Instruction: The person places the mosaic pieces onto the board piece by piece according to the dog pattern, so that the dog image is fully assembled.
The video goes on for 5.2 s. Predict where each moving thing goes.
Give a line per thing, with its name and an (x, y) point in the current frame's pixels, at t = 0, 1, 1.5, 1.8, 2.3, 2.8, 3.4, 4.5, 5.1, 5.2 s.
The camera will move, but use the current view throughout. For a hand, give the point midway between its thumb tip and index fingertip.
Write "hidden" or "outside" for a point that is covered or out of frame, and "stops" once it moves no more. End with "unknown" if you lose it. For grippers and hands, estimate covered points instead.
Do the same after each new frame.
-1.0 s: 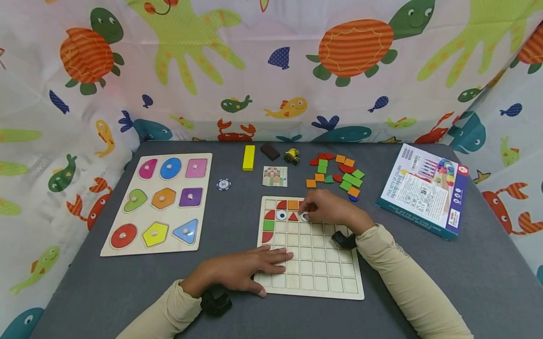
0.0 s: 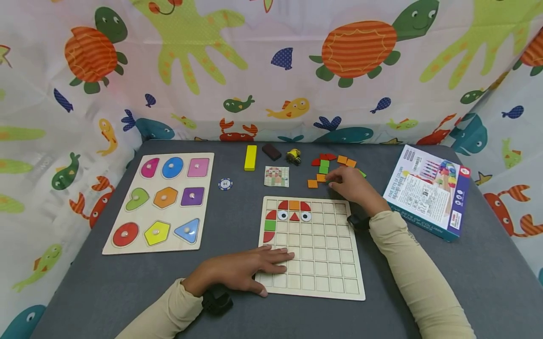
red quarter-circle tile: (339, 178) (338, 177) (315, 192) (299, 202) (282, 223) stops
red quarter-circle tile: (345, 168) (345, 168) (345, 168) (345, 168) (345, 168) (345, 168) (345, 168) (344, 168) (332, 172) (325, 175)
right hand: (328, 182) (336, 179) (315, 192) (301, 202) (283, 221) (282, 226) (300, 194) (343, 167) (331, 171) (324, 175)

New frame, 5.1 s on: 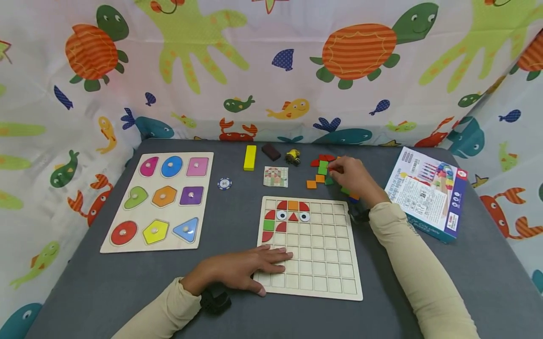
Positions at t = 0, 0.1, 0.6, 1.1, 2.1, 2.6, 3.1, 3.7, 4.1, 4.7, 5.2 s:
red quarter-circle tile: (331, 172) (324, 175) (300, 204) (280, 232) (281, 238) stops
orange square tile: (311, 185) (311, 185) (311, 185) (311, 185) (310, 185) (309, 186) (306, 191) (295, 231) (292, 239) stops
right hand: (331, 172) (323, 175) (299, 202) (280, 230) (298, 195) (310, 185) (308, 190) (296, 227) (292, 236) (318, 190) (349, 170)

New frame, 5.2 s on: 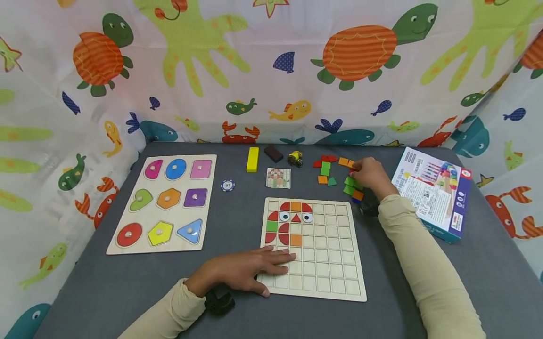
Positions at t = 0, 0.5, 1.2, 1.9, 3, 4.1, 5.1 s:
red quarter-circle tile: (353, 170) (345, 172) (333, 172) (314, 202) (307, 229) stops
red quarter-circle tile: (317, 164) (317, 164) (317, 164) (317, 164) hidden (317, 169) (318, 187)
right hand: (352, 170) (345, 175) (333, 173) (314, 204) (306, 212) (317, 170) (318, 186)

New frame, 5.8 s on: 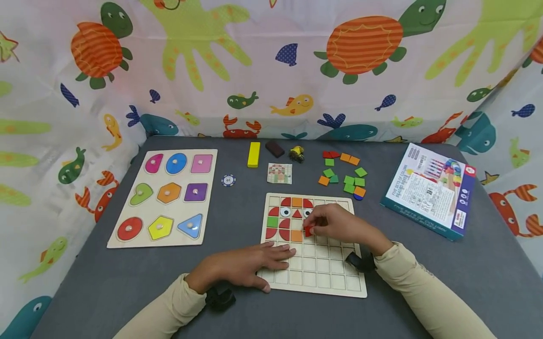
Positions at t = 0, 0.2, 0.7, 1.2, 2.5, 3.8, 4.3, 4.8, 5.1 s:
green square tile: (349, 188) (349, 188) (349, 188) hidden (345, 189) (296, 248) stops
right hand: (309, 227) (311, 232) (305, 232) (337, 190) (343, 188) (308, 219) (356, 181) stops

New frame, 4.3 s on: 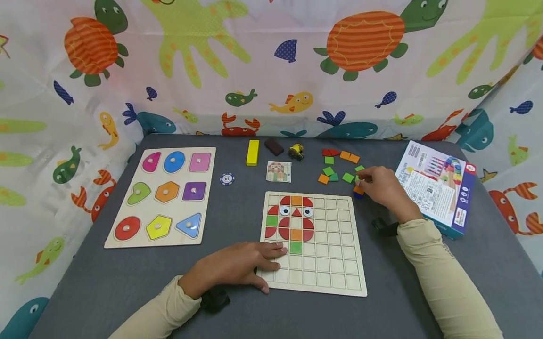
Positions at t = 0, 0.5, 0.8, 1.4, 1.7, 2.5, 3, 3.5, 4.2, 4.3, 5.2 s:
green square tile: (359, 179) (355, 182) (352, 183) (321, 222) (304, 243) (295, 264) stops
green square tile: (348, 177) (348, 177) (348, 177) (348, 177) (348, 177) (348, 177) (348, 177) (348, 177) (347, 177) (346, 178) (333, 196)
right hand: (356, 179) (356, 179) (354, 180) (323, 218) (306, 239) (296, 257) (294, 260) (302, 235) (347, 176) (348, 177) (334, 193)

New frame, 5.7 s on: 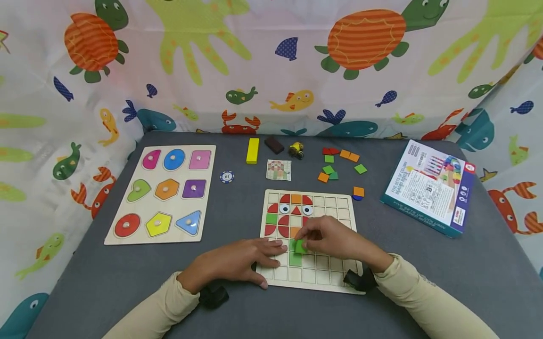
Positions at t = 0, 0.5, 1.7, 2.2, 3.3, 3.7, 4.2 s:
green square tile: (300, 247) (294, 274) stops
orange square tile: (358, 191) (358, 191) (358, 191) (357, 189) (309, 246) stops
right hand: (302, 242) (294, 268) (355, 189) (355, 189) (309, 243) (311, 228) (326, 181)

